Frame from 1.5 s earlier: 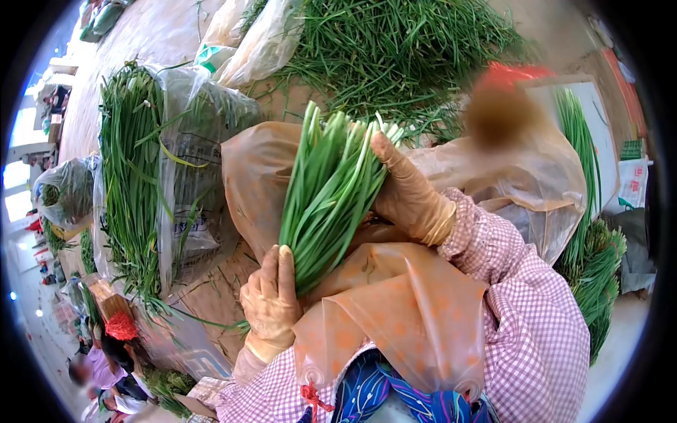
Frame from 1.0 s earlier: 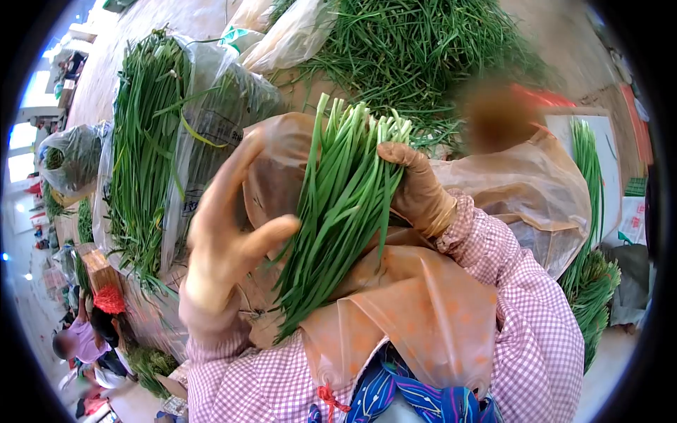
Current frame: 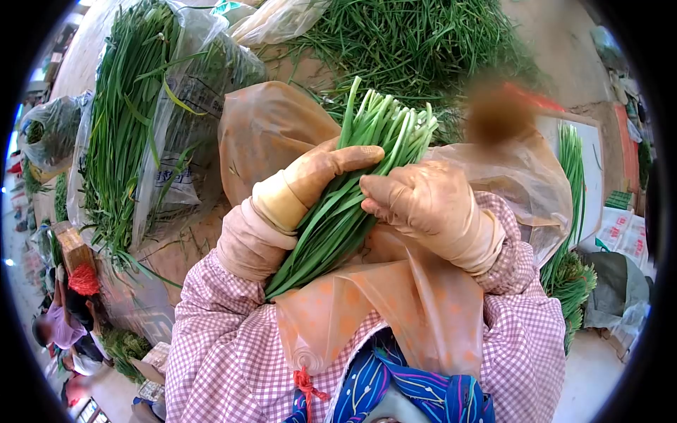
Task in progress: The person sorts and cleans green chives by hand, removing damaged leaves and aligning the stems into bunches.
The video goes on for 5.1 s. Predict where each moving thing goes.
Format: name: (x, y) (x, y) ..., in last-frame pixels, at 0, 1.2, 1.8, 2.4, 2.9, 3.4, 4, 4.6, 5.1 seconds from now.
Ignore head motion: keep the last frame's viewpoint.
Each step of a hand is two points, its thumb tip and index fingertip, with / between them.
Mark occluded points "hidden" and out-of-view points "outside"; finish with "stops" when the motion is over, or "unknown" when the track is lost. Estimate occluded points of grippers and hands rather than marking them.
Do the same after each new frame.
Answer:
bunch of green chives: (347, 196) (366, 183) (355, 183) (362, 179) (390, 189) (383, 191) (376, 186) (368, 179) (359, 183)
left hand: (378, 148)/(393, 146) (374, 157)/(390, 134) (344, 159)/(362, 129) (361, 170)/(371, 132) (403, 186)/(410, 148) (382, 176)/(390, 145) (373, 176)/(385, 140) (374, 169)/(386, 130) (372, 160)/(386, 122)
right hand: (372, 208)/(379, 194) (440, 110)/(434, 100) (417, 132)/(421, 117) (512, 101)/(474, 81) (497, 74)/(450, 47) (428, 148)/(421, 145) (536, 73)/(528, 71) (455, 91)/(439, 82) (389, 137)/(388, 131)

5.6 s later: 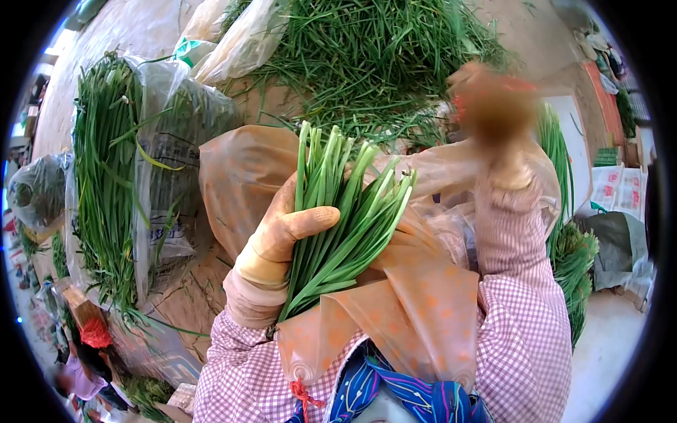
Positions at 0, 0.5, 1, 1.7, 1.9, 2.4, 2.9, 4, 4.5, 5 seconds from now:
bunch of green chives: (338, 222) (316, 248) (433, 101) (476, 120) (473, 126) (462, 141) (459, 149) (449, 168) (458, 169) (449, 150)
left hand: (334, 210)/(351, 162) (365, 215)/(342, 170) (330, 234)/(343, 192) (343, 207)/(343, 193) (318, 185)/(324, 167) (380, 167)/(368, 162) (291, 141)/(306, 147) (313, 158)/(319, 158) (371, 163)/(363, 164) (333, 141)/(333, 163)
right hand: (480, 88)/(471, 85) (327, 146)/(317, 108) (526, 40)/(521, 26) (586, 105)/(579, 84) (587, 106)/(579, 89) (569, 101)/(561, 86) (570, 108)/(563, 90) (582, 116)/(580, 105) (573, 112)/(571, 101) (555, 95)/(552, 98)

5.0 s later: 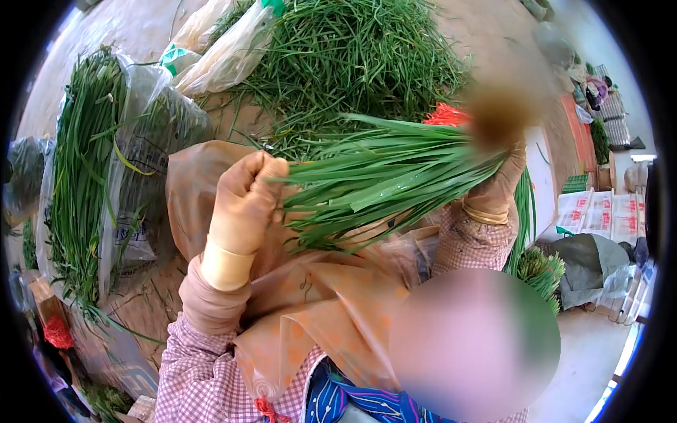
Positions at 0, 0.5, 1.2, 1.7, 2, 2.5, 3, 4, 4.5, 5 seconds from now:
bunch of green chives: (402, 174) (422, 121) (354, 114) (369, 126) (363, 129) (365, 133) (358, 133) (376, 141) (375, 148) (375, 151)
left hand: (286, 160)/(285, 180) (350, 140)/(398, 198) (344, 214)/(351, 208) (348, 247)/(352, 226) (350, 243)/(354, 218) (353, 245)/(357, 217) (349, 231)/(353, 196) (344, 259)/(353, 244) stops
right hand: (512, 121)/(508, 124) (365, 221)/(361, 214) (311, 275)/(298, 264) (520, 139)/(520, 123) (471, 130)/(464, 117) (424, 142)/(425, 141) (431, 141)/(435, 144) (461, 84)/(460, 59) (444, 109)/(443, 89) (442, 112)/(451, 116)

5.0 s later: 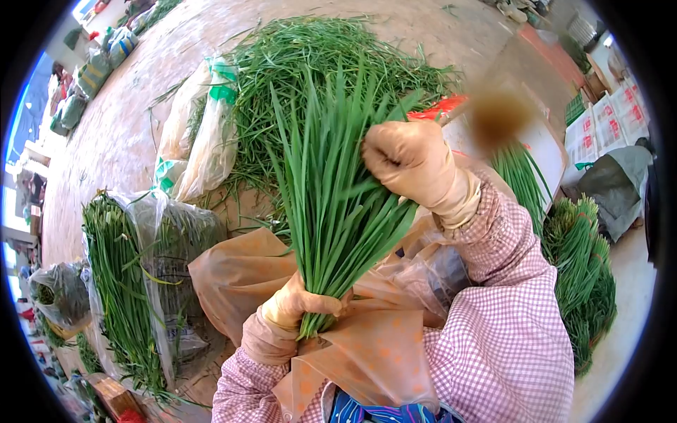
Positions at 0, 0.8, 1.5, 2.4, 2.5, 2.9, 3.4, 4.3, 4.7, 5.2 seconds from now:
bunch of green chives: (333, 211) (335, 202) (288, 233) (294, 246) (292, 255) (304, 262) (286, 241) (275, 240) (288, 247) (211, 212)
left hand: (338, 311)/(345, 295) (344, 300)/(343, 288) (211, 287)/(201, 249) (222, 291)/(219, 261) (226, 292)/(220, 264) (234, 297)/(216, 270) (228, 286)/(203, 259) (229, 285)/(201, 258) (228, 281)/(211, 259) (243, 294)/(241, 276)
right hand: (366, 154)/(377, 152) (360, 223)/(363, 214) (457, 122)/(449, 116) (304, 283)/(318, 272) (322, 244)/(331, 250) (348, 151)/(345, 144) (402, 78)/(391, 79) (336, 238)/(327, 226) (343, 223)/(347, 221) (434, 170)/(434, 158)

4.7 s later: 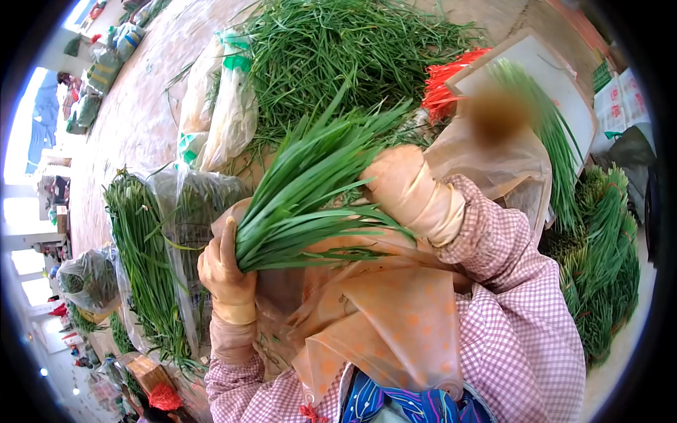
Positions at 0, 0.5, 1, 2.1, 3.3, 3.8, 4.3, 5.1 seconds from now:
bunch of green chives: (307, 201) (222, 167) (398, 128) (527, 101) hidden hidden hidden hidden
bunch of green chives with yellowed leaves: hidden hidden hidden hidden hidden (137, 234) (125, 239) (124, 300)
left hand: (246, 240)/(227, 217) (256, 249)/(255, 231) (390, 244)/(383, 211) (405, 186)/(399, 165) (157, 231)/(116, 221) (156, 228)/(133, 218) (125, 241)/(110, 231) (142, 286)/(117, 282)
right hand: (363, 172)/(367, 171) (455, 112)/(455, 100) (351, 231)/(313, 217) (536, 98)/(551, 66) (170, 202)/(169, 202) (183, 201)/(183, 203) (175, 204)/(174, 206) (131, 327)/(91, 281)

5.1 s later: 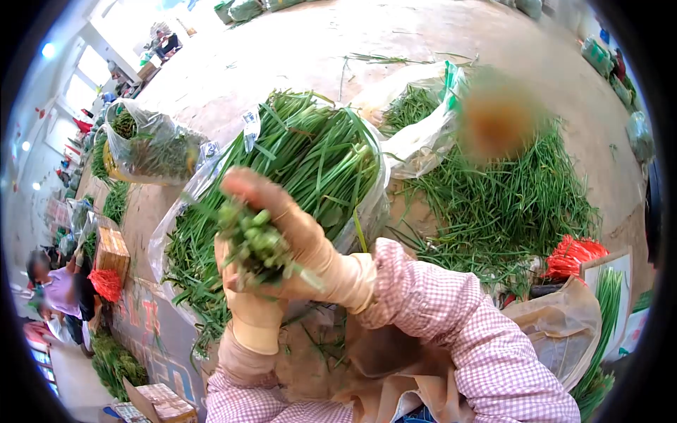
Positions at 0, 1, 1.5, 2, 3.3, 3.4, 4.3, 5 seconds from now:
bunch of green chives with yellowed leaves: (252, 243) (478, 327) (486, 297) (477, 270) (461, 279) (465, 266) (481, 271) (518, 299)
left hand: (286, 245)/(241, 202) (413, 408)/(389, 278) (436, 349)/(427, 320) (432, 357)/(426, 358) (418, 365)/(414, 369) (379, 367)/(372, 371) (537, 51)/(533, 22) (571, 275)/(546, 280)
right hand: (236, 291)/(240, 178) (573, 251)/(557, 224) (579, 250)/(566, 240) (561, 242)/(553, 236) (530, 254)/(523, 252) (531, 260)/(523, 256) (531, 257)/(526, 257) (578, 252)/(572, 240)

